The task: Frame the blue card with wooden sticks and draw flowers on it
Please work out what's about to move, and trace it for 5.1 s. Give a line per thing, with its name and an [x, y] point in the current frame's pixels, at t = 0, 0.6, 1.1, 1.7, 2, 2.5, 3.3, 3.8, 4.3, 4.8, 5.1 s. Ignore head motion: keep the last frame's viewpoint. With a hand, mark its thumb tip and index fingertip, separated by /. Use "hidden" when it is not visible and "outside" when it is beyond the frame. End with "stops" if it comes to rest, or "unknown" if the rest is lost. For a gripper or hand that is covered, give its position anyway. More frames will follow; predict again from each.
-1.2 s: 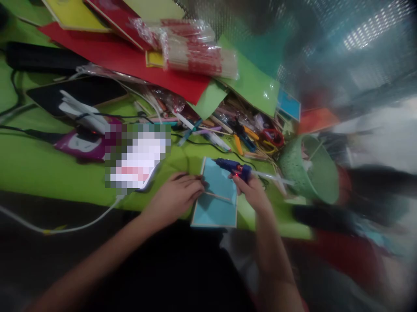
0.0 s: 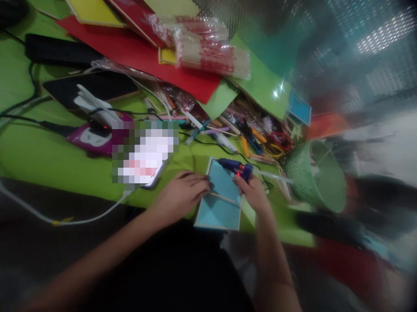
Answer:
dark blue hot glue gun: [238, 169] [241, 170] [237, 169] [243, 171] [243, 171] [242, 170] [247, 173] [245, 171] [255, 175] stops
right hand: [232, 174]/[237, 185] [236, 175]/[240, 185] [232, 174]/[237, 185] [237, 176]/[241, 186] [239, 177]/[242, 185] [237, 176]/[240, 185] [242, 179]/[245, 189] [240, 178]/[243, 188] [250, 180]/[246, 186] [246, 178]/[246, 189] [248, 179]/[249, 191]

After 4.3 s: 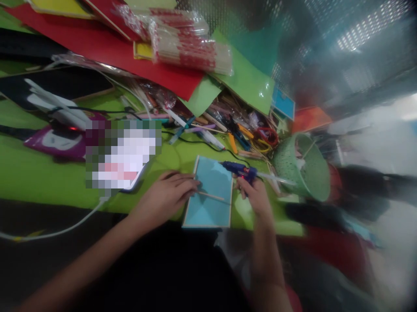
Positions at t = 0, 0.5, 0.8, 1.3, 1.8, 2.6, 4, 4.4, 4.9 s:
dark blue hot glue gun: [242, 171] [238, 169] [240, 170] [240, 170] [239, 170] [247, 174] [254, 176] stops
right hand: [238, 176]/[235, 183] [233, 175]/[234, 186] [236, 176]/[238, 187] [236, 176]/[239, 187] [236, 176]/[238, 187] [243, 180]/[244, 188] [249, 181]/[252, 192] [246, 180]/[249, 191] [246, 181]/[249, 191]

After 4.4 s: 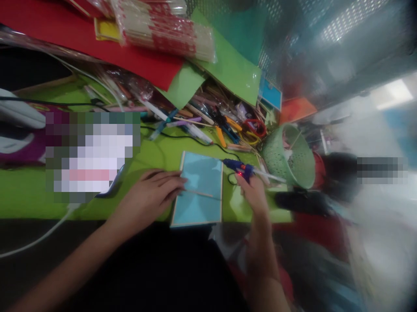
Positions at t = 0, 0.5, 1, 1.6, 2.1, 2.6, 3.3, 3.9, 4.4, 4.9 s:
dark blue hot glue gun: [241, 168] [240, 169] [238, 169] [239, 168] [236, 168] [240, 169] [232, 167] [226, 166] [217, 163] [258, 173]
right hand: [235, 174]/[239, 184] [236, 175]/[238, 184] [234, 175]/[237, 184] [234, 175]/[235, 183] [231, 174]/[234, 183] [235, 175]/[238, 186] [226, 172]/[230, 184] [220, 171]/[223, 180] [212, 169]/[215, 177] [259, 177]/[247, 178]

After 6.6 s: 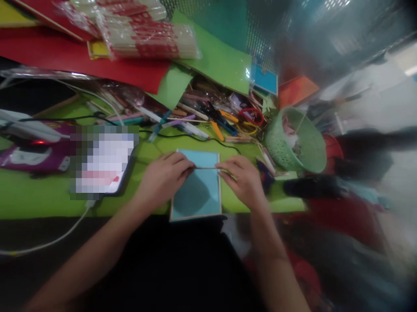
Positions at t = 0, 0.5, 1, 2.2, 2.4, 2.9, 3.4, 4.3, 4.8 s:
thin wooden stick: [206, 168] [196, 152] [193, 152] [198, 152] stops
left hand: [191, 168]/[192, 169] [174, 153]/[176, 151] [173, 156]/[176, 159] [175, 156]/[181, 152] [174, 156]/[181, 152] [176, 156]/[181, 152] stops
right hand: [221, 171]/[216, 168] [212, 153]/[211, 156] [208, 153]/[205, 156] [227, 150]/[222, 150] [226, 154]/[220, 152] [218, 159]/[212, 154] [217, 160]/[212, 155] [217, 160]/[211, 152] [210, 165]/[205, 155]

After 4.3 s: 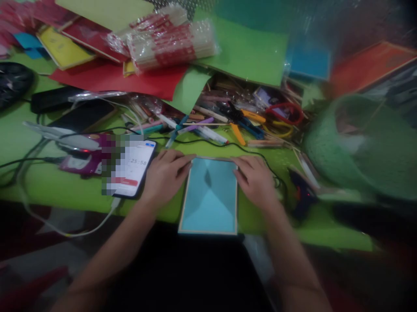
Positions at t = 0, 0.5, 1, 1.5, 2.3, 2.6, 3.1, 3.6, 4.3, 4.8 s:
left hand: [189, 162]/[194, 157] [191, 165]/[195, 158] [190, 163]/[193, 157] [191, 165]/[195, 159] [192, 165]/[196, 160] [190, 164]/[195, 157] [190, 164]/[193, 159] [185, 162]/[186, 163] [188, 164]/[191, 162] [185, 175]/[190, 166]
right hand: [235, 169]/[229, 159] [227, 174]/[222, 161] [243, 165]/[238, 153] [238, 168]/[233, 162] [231, 171]/[226, 161] [238, 167]/[234, 156] [233, 174]/[241, 178] [227, 176]/[223, 160] [232, 171]/[230, 154] [233, 170]/[228, 157]

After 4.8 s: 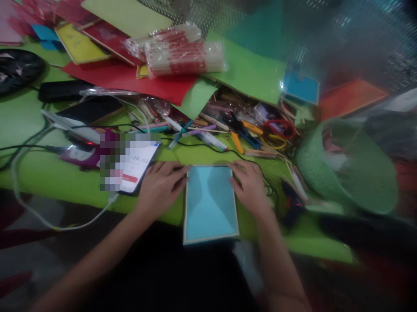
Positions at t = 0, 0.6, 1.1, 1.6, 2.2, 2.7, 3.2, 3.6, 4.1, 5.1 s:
thin wooden stick: [210, 166] [208, 165] [209, 167] [187, 175] [187, 185] stops
light blue card with wooden stick border: [210, 204] [210, 203] [211, 205] [208, 201] [216, 194] stops
left hand: [185, 176]/[190, 168] [186, 174]/[190, 163] [190, 178]/[197, 167] [179, 188]/[184, 178] [190, 188]/[195, 179] [191, 179]/[197, 173] [201, 164]/[207, 156] [207, 145]/[210, 141] [213, 166]/[209, 164] [240, 161]/[234, 157]
right hand: [231, 175]/[227, 163] [231, 175]/[230, 161] [237, 201]/[237, 192] [242, 190]/[232, 181] [233, 158]/[227, 151] [230, 148]/[227, 147] [338, 204]/[301, 196] [278, 232]/[272, 222] [247, 216]/[245, 216] [248, 218]/[244, 219]

